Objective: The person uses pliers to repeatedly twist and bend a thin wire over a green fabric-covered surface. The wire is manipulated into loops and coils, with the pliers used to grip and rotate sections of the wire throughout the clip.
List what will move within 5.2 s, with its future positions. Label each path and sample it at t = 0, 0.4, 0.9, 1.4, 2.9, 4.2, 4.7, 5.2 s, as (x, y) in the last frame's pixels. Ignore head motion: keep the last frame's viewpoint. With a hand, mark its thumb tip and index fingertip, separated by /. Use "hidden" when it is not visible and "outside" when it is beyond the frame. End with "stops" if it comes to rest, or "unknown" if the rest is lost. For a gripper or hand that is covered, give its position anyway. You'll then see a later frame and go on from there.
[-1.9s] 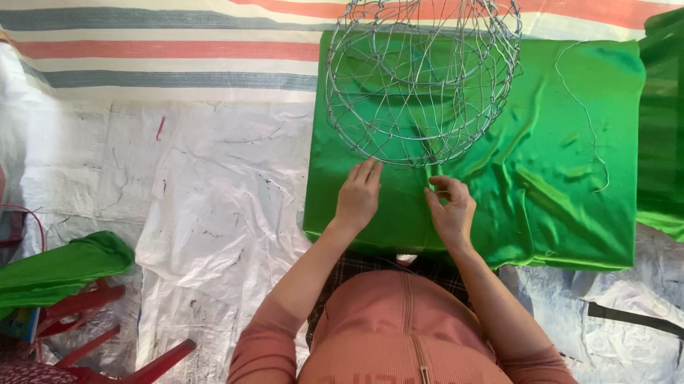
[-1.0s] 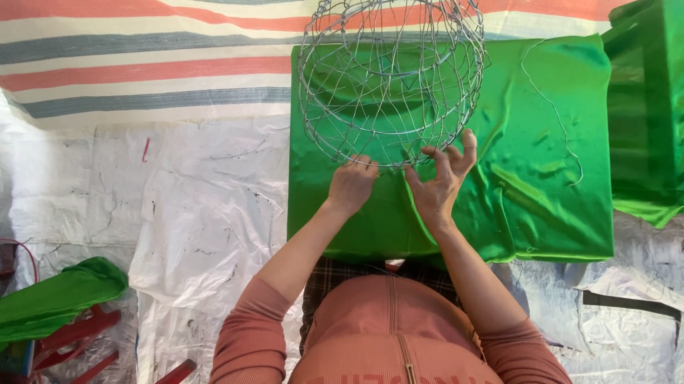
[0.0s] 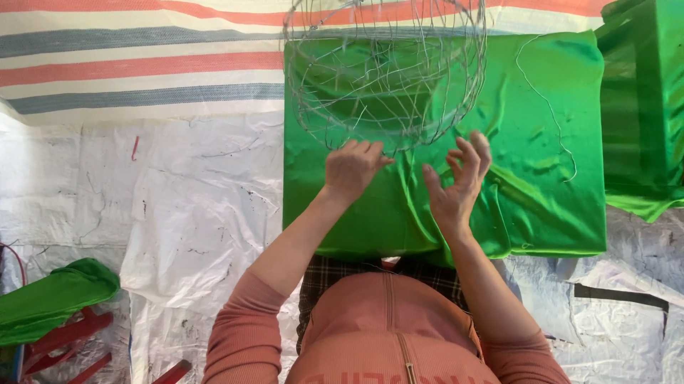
round wire basket: (385, 60) (383, 51) (383, 69) (389, 83) (381, 124) stops
red-handled pliers: hidden hidden hidden outside hidden hidden (636, 203) (486, 248)
thin wire with a kinked end: hidden hidden hidden hidden (401, 285) (393, 243) (443, 139) (493, 157)
left hand: (389, 161)/(377, 151) (393, 147)/(378, 142) (393, 166)/(382, 163) (389, 182)/(381, 170) (376, 288)/(378, 285) (294, 313)/(306, 302) (332, 235)/(346, 231) (364, 243)/(379, 243)
right hand: (422, 165)/(458, 140) (404, 140)/(445, 122) (404, 156)/(436, 150) (405, 170)/(424, 163) (449, 287)/(438, 284) unknown

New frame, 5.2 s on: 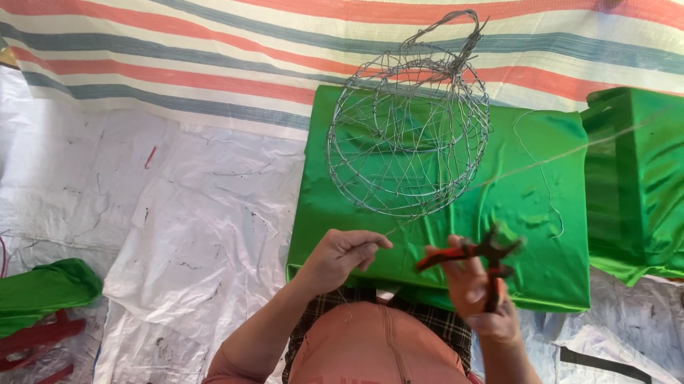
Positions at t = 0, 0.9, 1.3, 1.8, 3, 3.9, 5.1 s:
red-handled pliers: (486, 259) (419, 264) (421, 262) (432, 266) (421, 266) (435, 282) (431, 280)
thin wire with a kinked end: (497, 178) (491, 187) (465, 208) (479, 195) (432, 232) hidden (427, 242)
left hand: (374, 246)/(388, 248) (375, 254)/(388, 253) (375, 250)/(387, 254) (382, 251)/(391, 256) (394, 252)/(402, 249) (359, 231)/(372, 230) (376, 279)/(372, 247)
right hand: (466, 321)/(469, 298) (408, 301)/(412, 297) (426, 287)/(417, 291) (430, 292)/(431, 301) (426, 294)/(417, 294) (421, 326)/(425, 318) (418, 314)/(422, 316)

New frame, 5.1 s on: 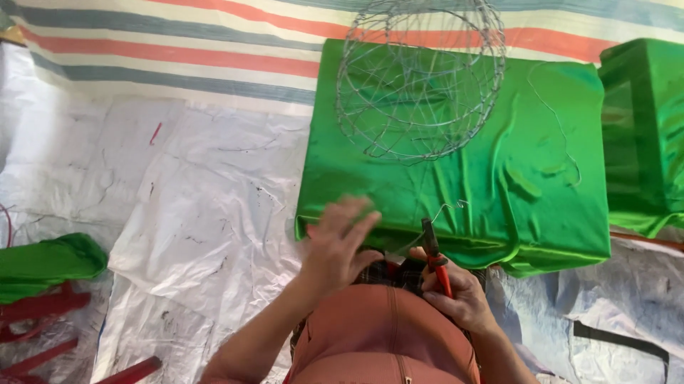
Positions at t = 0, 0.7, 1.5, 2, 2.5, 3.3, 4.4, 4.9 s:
red-handled pliers: (436, 259) (439, 264) (432, 260) (416, 269) (416, 273) (420, 279) (436, 262) (435, 239)
thin wire with a kinked end: (432, 222) (425, 232) (420, 224) (429, 231) (417, 250) (426, 237) (420, 205) (432, 198)
left hand: (382, 255)/(378, 224) (393, 263)/(389, 277) (384, 251)/(390, 260) (387, 253)/(397, 254) (392, 266)/(388, 282) (386, 265)/(388, 275) (385, 244)/(383, 249) (398, 233)/(404, 226)
right hand: (423, 292)/(428, 294) (435, 308)/(431, 297) (433, 279)/(423, 276) (419, 298)/(410, 288) (424, 289)/(419, 291) (422, 321)/(418, 313) (430, 303)/(425, 289) (431, 269)/(428, 266)

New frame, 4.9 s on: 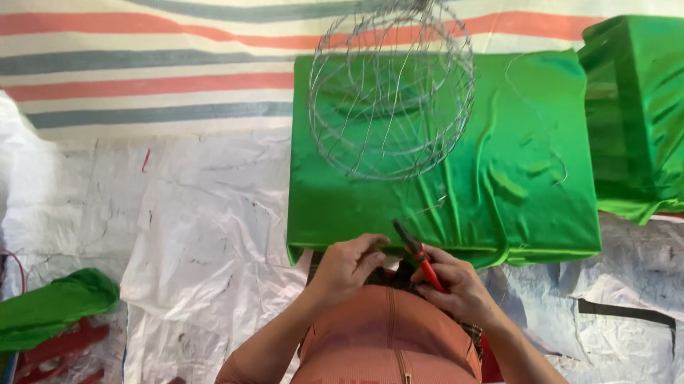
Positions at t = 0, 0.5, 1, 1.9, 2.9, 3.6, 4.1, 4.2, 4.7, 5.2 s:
red-handled pliers: (419, 255) (406, 252) (426, 248) (430, 252) (422, 234) (412, 241) (400, 247) (399, 246) (404, 252) (407, 250)
thin wire with a kinked end: (411, 214) (394, 216) (386, 227) (388, 232) (384, 217) (383, 215) (372, 210) (372, 208) (376, 229) (379, 227)
left hand: (380, 254)/(387, 246) (375, 235)/(379, 223) (353, 242)/(361, 239) (356, 245)/(362, 247) (360, 230)/(365, 221) (355, 237)/(358, 230) (358, 233)/(362, 224) (356, 232)/(360, 221) (358, 239)/(367, 245) (362, 239)/(372, 245)
right hand: (417, 287)/(414, 285) (409, 279)/(404, 272) (445, 296)/(431, 286) (448, 298)/(440, 291) (419, 262)/(417, 248) (415, 276)/(407, 272) (401, 288)/(391, 279) (396, 290)/(388, 276) (401, 277)/(393, 270) (404, 280)/(395, 273)

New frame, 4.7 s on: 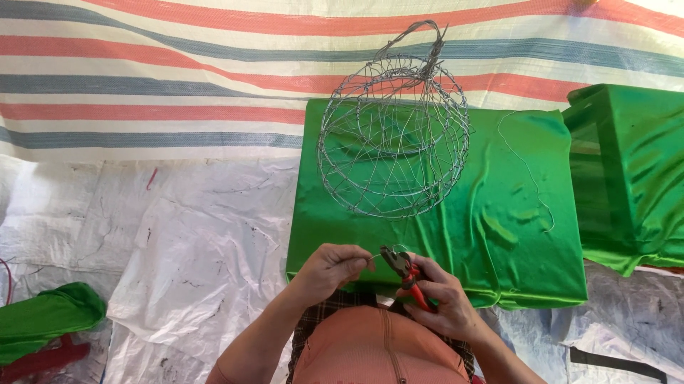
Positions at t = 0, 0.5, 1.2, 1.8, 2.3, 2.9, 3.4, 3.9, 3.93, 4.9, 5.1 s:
red-handled pliers: (408, 276) (411, 274) (412, 282) (416, 263) (399, 255) (396, 264) (418, 283) (416, 296) (416, 296) (416, 289) (412, 288)
thin wire with a kinked end: (383, 253) (386, 251) (383, 259) (372, 225) (381, 227) (379, 228) (382, 255) (382, 267) (382, 267) (386, 258) (381, 255)
left hand: (365, 262)/(373, 268) (369, 261)/(378, 268) (368, 271)/(377, 277) (365, 247)/(368, 235) (375, 248)/(380, 237) (369, 243)/(372, 232) (361, 266)/(371, 265) (366, 276)/(372, 285) (366, 277)/(372, 286) (383, 263)/(388, 276) (381, 261)/(382, 273)
right hand: (404, 300)/(397, 293) (408, 304)/(399, 296) (411, 303)/(408, 301) (410, 301)/(407, 282) (390, 278)/(394, 267) (382, 301)/(382, 285) (436, 330)/(419, 319) (443, 339)/(424, 332) (442, 340)/(423, 333) (438, 336)/(422, 330) (427, 333)/(417, 329)

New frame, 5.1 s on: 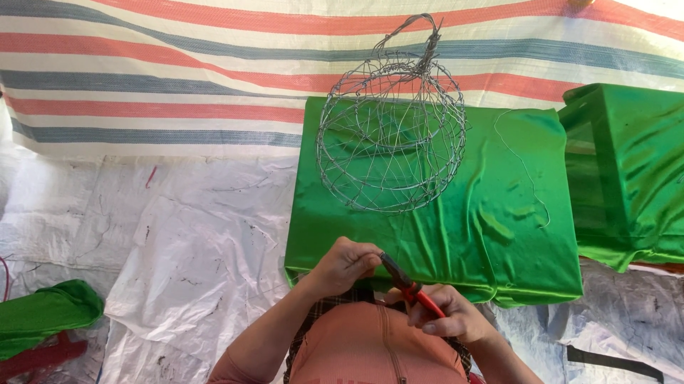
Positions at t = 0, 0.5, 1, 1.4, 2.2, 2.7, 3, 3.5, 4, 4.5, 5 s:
red-handled pliers: (410, 287) (414, 275) (408, 276) (412, 277) (413, 281) (418, 282) (424, 270) (427, 287) (422, 285) (421, 276) (421, 294)
thin wire with a kinked end: (381, 254) (383, 255) (384, 244) (382, 247) (392, 254) (396, 255) (395, 253) (410, 263) (400, 258) (391, 257) (386, 255)
left hand: (380, 259)/(381, 272) (382, 260)/(395, 260) (383, 248)/(385, 230) (380, 252)/(391, 242) (384, 251)/(384, 272) (390, 260)/(398, 269) (394, 256)/(401, 268) (398, 274)/(402, 281) (392, 258)/(393, 281) (387, 259)/(393, 276) (373, 250)/(378, 253)
right hand: (425, 331)/(416, 328) (416, 287)/(415, 283) (401, 310)/(395, 293) (409, 306)/(401, 297) (409, 306)/(404, 300) (413, 304)/(410, 301) (428, 275)/(431, 278) (425, 310)/(417, 306) (421, 315)/(414, 311) (423, 284)/(425, 284) (422, 319)/(405, 303)

